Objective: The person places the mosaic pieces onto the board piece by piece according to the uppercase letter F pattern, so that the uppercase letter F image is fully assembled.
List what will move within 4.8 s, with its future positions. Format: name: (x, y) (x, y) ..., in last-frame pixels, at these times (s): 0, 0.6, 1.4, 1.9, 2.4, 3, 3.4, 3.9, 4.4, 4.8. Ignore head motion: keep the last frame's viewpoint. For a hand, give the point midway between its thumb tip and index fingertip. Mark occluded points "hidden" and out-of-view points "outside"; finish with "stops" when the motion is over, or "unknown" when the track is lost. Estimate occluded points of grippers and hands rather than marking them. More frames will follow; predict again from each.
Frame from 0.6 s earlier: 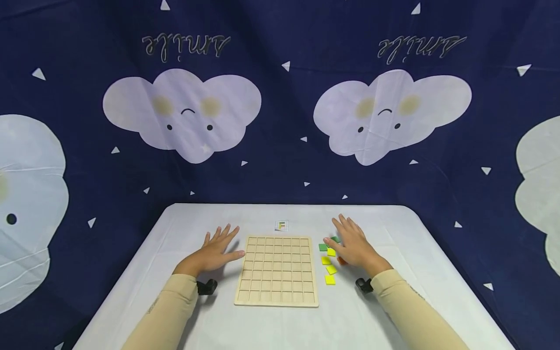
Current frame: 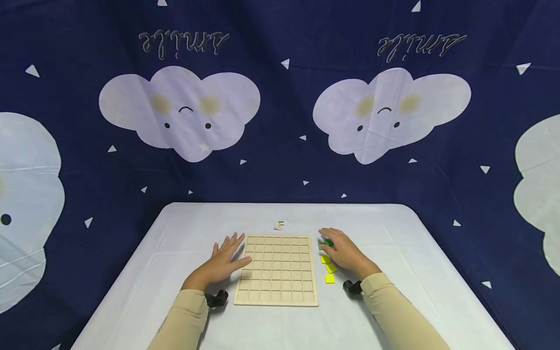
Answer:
green square tile: (322, 246) (322, 245) (322, 244) (323, 245) (314, 244) (299, 238) (286, 235) (274, 237) (268, 243) (267, 245)
left hand: (247, 246) (253, 258) stops
right hand: (321, 238) (319, 244) (321, 246) (321, 245) (311, 244) (295, 237) (283, 236) (271, 240) (264, 245) (264, 247)

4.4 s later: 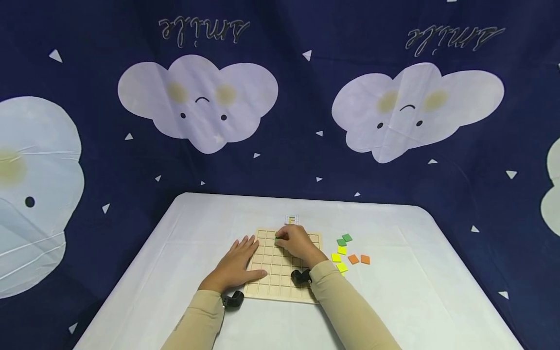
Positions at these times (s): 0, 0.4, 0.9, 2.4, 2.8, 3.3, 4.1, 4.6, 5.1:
right hand: (276, 241) (276, 242) (276, 243) (277, 243) (276, 244) (276, 243) (281, 243) (310, 234) (335, 239)

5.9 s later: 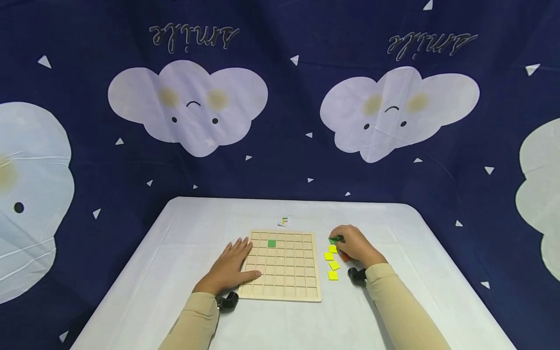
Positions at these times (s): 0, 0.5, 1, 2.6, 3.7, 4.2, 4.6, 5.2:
green square tile: (333, 240) (334, 240) (333, 240) (321, 241) (296, 243) (284, 245) stops
right hand: (335, 241) (334, 241) (333, 241) (321, 240) (295, 243) (283, 246) stops

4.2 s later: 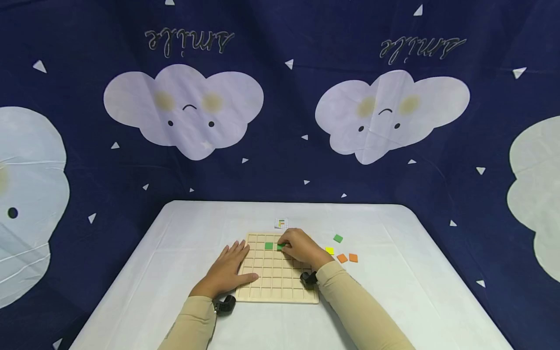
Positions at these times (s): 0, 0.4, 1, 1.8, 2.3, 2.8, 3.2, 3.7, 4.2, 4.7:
right hand: (280, 248) (278, 246) (277, 246) (279, 246) (296, 238) (318, 227) (335, 227) (339, 237) (339, 240) (340, 241)

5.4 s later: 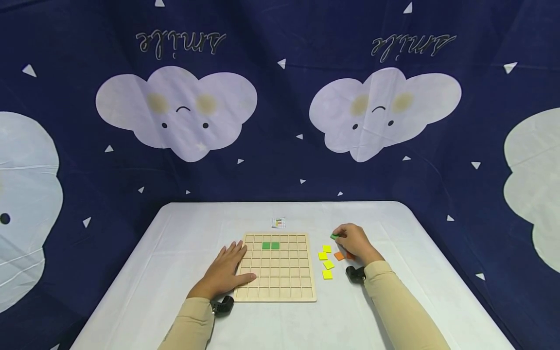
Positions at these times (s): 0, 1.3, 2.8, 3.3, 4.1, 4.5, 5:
green square tile: (335, 236) (310, 242) (284, 246) stops
right hand: (336, 238) (311, 242) (285, 247) (294, 242) (327, 247) stops

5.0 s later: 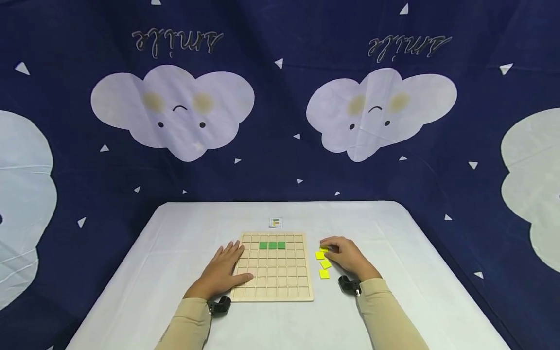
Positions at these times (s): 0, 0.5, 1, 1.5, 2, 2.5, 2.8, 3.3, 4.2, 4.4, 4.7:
yellow square tile: (324, 250) (323, 250) (324, 249) (323, 248) (317, 246) (303, 247) (297, 243) (287, 237) (262, 253) stops
right hand: (323, 250) (324, 250) (323, 249) (323, 248) (317, 246) (303, 246) (297, 243) (286, 238) (262, 253) stops

